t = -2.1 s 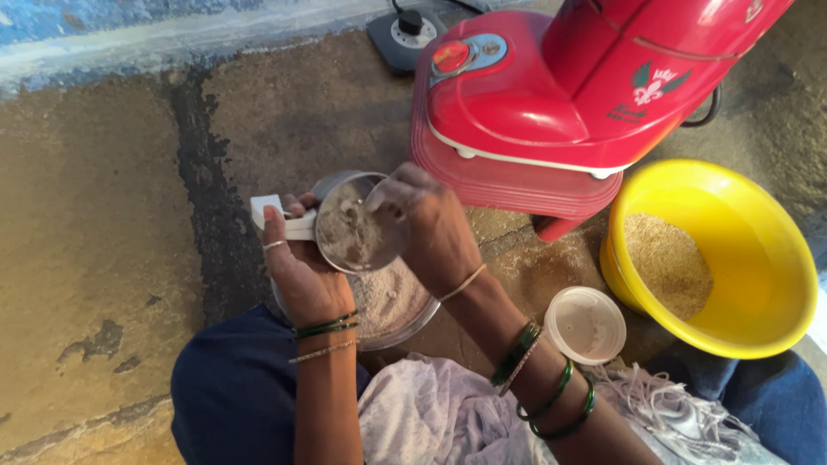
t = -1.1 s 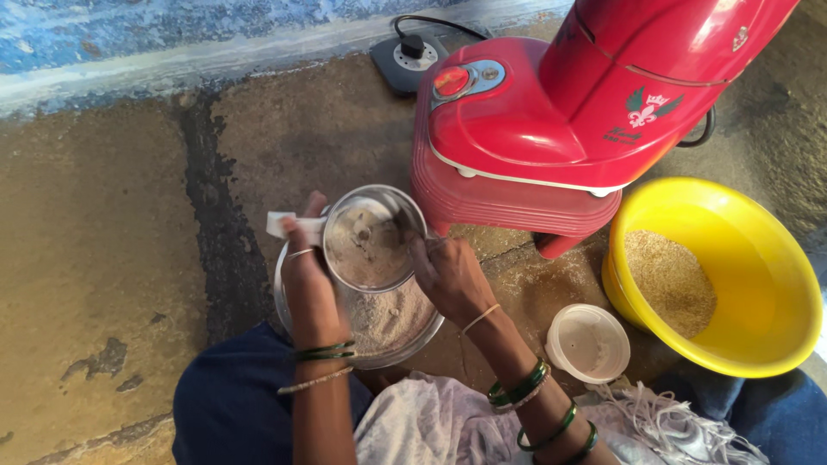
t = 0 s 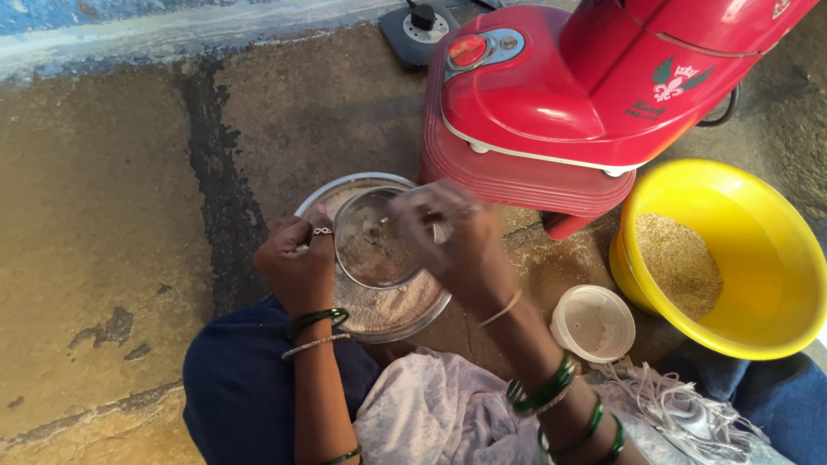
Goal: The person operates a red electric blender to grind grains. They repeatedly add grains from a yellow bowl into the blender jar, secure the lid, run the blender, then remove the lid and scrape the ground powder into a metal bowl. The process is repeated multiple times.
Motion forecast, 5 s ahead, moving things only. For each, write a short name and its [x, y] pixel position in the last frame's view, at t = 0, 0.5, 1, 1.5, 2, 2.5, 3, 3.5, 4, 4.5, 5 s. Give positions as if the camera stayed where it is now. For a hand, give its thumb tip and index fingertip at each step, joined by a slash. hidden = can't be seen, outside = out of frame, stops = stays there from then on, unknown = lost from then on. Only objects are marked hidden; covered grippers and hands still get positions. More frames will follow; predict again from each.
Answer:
steel blender jar with white handle: [377, 238] [372, 236] [360, 235] [356, 216] [348, 213] [338, 209] [305, 206] [306, 205] [311, 211] [310, 211] [334, 220]
left hand: [320, 212]/[320, 238] [314, 215]/[324, 228] [305, 216]/[316, 233] [313, 199]/[319, 238] [295, 197]/[307, 229] [272, 204]/[290, 224] [205, 225]/[239, 236] [201, 226]/[240, 234] [208, 226]/[246, 234] [209, 225]/[252, 240] [247, 214]/[273, 219]
right hand: [401, 214]/[404, 212] [358, 261]/[347, 237] [377, 267]/[349, 266] [392, 246]/[377, 197] [372, 260]/[349, 244] [377, 258]/[364, 253] [352, 298]/[333, 259] [376, 244]/[365, 212] [353, 262]/[343, 247] [384, 260]/[351, 252] [346, 231]/[340, 196]

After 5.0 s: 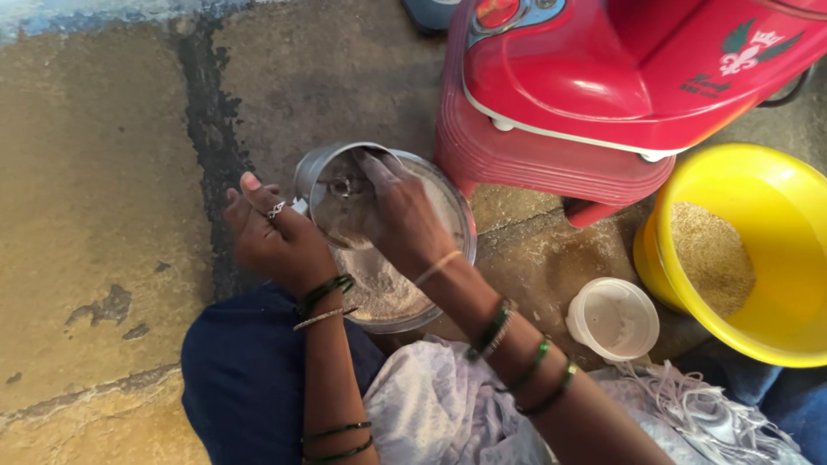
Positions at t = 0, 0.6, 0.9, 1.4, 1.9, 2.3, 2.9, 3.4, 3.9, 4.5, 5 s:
left hand: [251, 182]/[279, 189] [250, 182]/[288, 196] [246, 182]/[291, 202] [238, 184]/[283, 198] [234, 188]/[281, 204] [242, 184]/[284, 196] [260, 186]/[292, 200] [245, 192]/[281, 195] [261, 188]/[281, 184] [250, 193]/[275, 191] [259, 186]/[286, 188]
right hand: [359, 205]/[353, 166] [356, 211]/[355, 154] [329, 218]/[320, 177] [334, 223]/[317, 209] [357, 226]/[310, 203] [392, 258]/[322, 224] [365, 225]/[369, 160] [342, 230]/[310, 209] [359, 215]/[370, 160] [368, 220]/[380, 159] [334, 216]/[337, 180]

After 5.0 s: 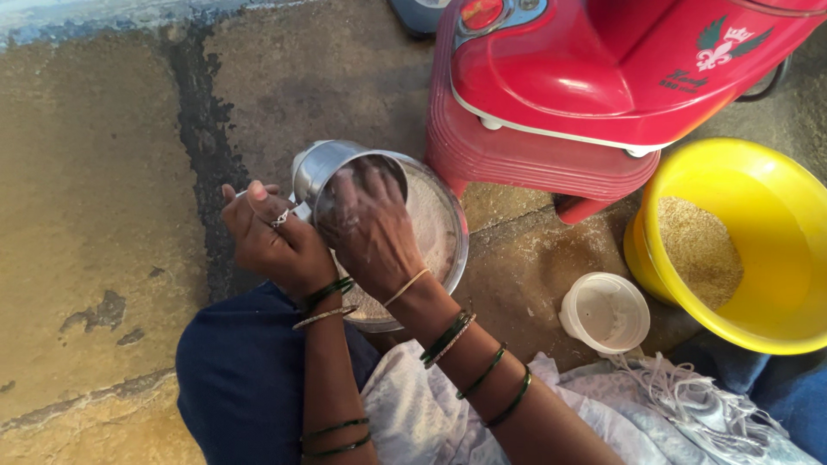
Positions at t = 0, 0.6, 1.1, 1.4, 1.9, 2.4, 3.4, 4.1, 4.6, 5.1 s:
steel blender jar with white handle: [344, 190] [342, 193] [347, 178] [350, 183] [367, 177] [367, 160] [365, 168] [369, 176] [369, 175] [358, 157]
left hand: [256, 189]/[282, 192] [242, 192]/[284, 203] [263, 190]/[288, 204] [298, 194]/[307, 195] [312, 182]/[314, 194] [370, 191]/[322, 198] [373, 181]/[325, 190] [379, 185]/[332, 193] [379, 186]/[332, 193] [317, 180]/[271, 173]
right hand: [329, 219]/[333, 183] [344, 231]/[309, 207] [388, 213]/[373, 165] [375, 222]/[389, 159] [387, 219]/[407, 171] [388, 224]/[365, 194] [398, 225]/[366, 203] [388, 244]/[354, 209] [401, 219]/[406, 203] [402, 170]/[395, 181]

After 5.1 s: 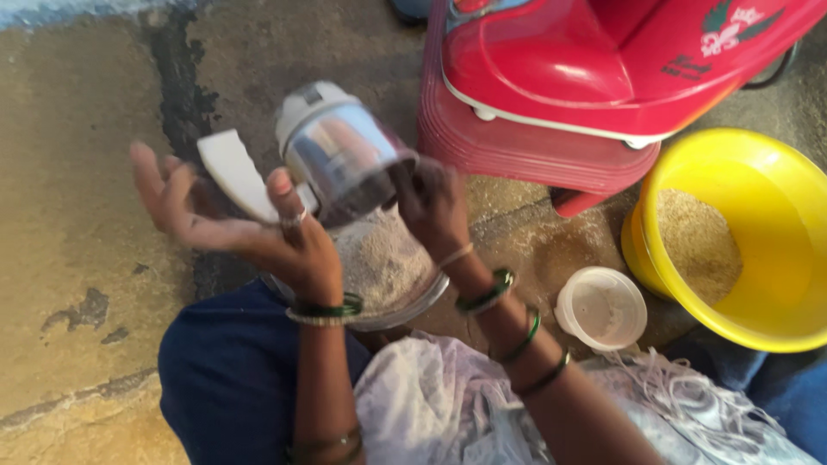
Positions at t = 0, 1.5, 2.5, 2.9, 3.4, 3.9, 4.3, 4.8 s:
steel blender jar with white handle: [344, 155] [328, 180] [337, 172] [326, 166] [321, 163] [330, 169] [334, 165] [324, 172]
left hand: [294, 181]/[248, 174] [204, 204]/[237, 196] [221, 207]/[248, 199] [219, 200]/[247, 189] [210, 196]/[245, 186] [224, 207]/[252, 203] [221, 217]/[252, 217] [192, 199]/[239, 208]
right hand: [393, 167]/[385, 179] [352, 201]/[341, 174] [334, 203]/[304, 159] [336, 236]/[277, 195] [340, 255]/[296, 224] [344, 190]/[333, 188] [364, 151]/[334, 146] [414, 139]/[371, 126]

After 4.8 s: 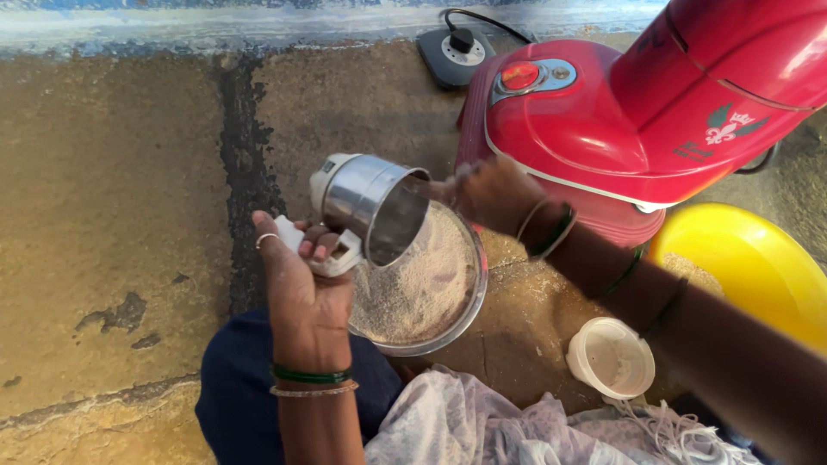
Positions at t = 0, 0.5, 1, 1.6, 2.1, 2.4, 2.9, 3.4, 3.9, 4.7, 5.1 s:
left hand: [256, 220]/[296, 231] [264, 230]/[295, 244] [253, 235]/[288, 245] [266, 245]/[298, 251] [273, 240]/[298, 253] [276, 237]/[300, 247] [280, 235]/[308, 246] [279, 232]/[307, 243] [276, 236]/[303, 248] [272, 231]/[302, 243] [265, 233]/[298, 241]
right hand: [448, 185]/[412, 172] [422, 279]/[405, 217] [448, 274]/[406, 225] [447, 235]/[406, 203] [420, 246]/[402, 203] [389, 235]/[389, 207] [390, 237]/[397, 226] [389, 237]/[389, 193] [389, 244]/[385, 210] [389, 235]/[398, 205] [389, 247]/[367, 233]

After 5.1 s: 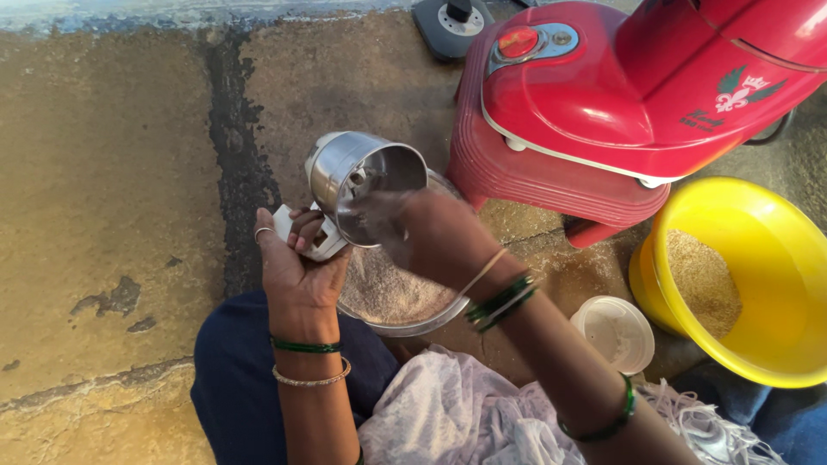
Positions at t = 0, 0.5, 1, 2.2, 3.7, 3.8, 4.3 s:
steel blender jar with white handle: [366, 186] [367, 180] [341, 172] [328, 181] [344, 176] [339, 176] [339, 182]
left hand: [256, 214]/[289, 223] [252, 206]/[288, 219] [231, 196]/[268, 219] [232, 203]/[275, 225] [237, 202]/[285, 220] [234, 203]/[283, 219] [233, 209]/[278, 225]
right hand: [381, 227]/[359, 212] [416, 218]/[425, 209] [391, 248]/[376, 184] [371, 267]/[351, 204] [380, 289]/[368, 235] [389, 277]/[380, 235] [405, 264]/[386, 225]

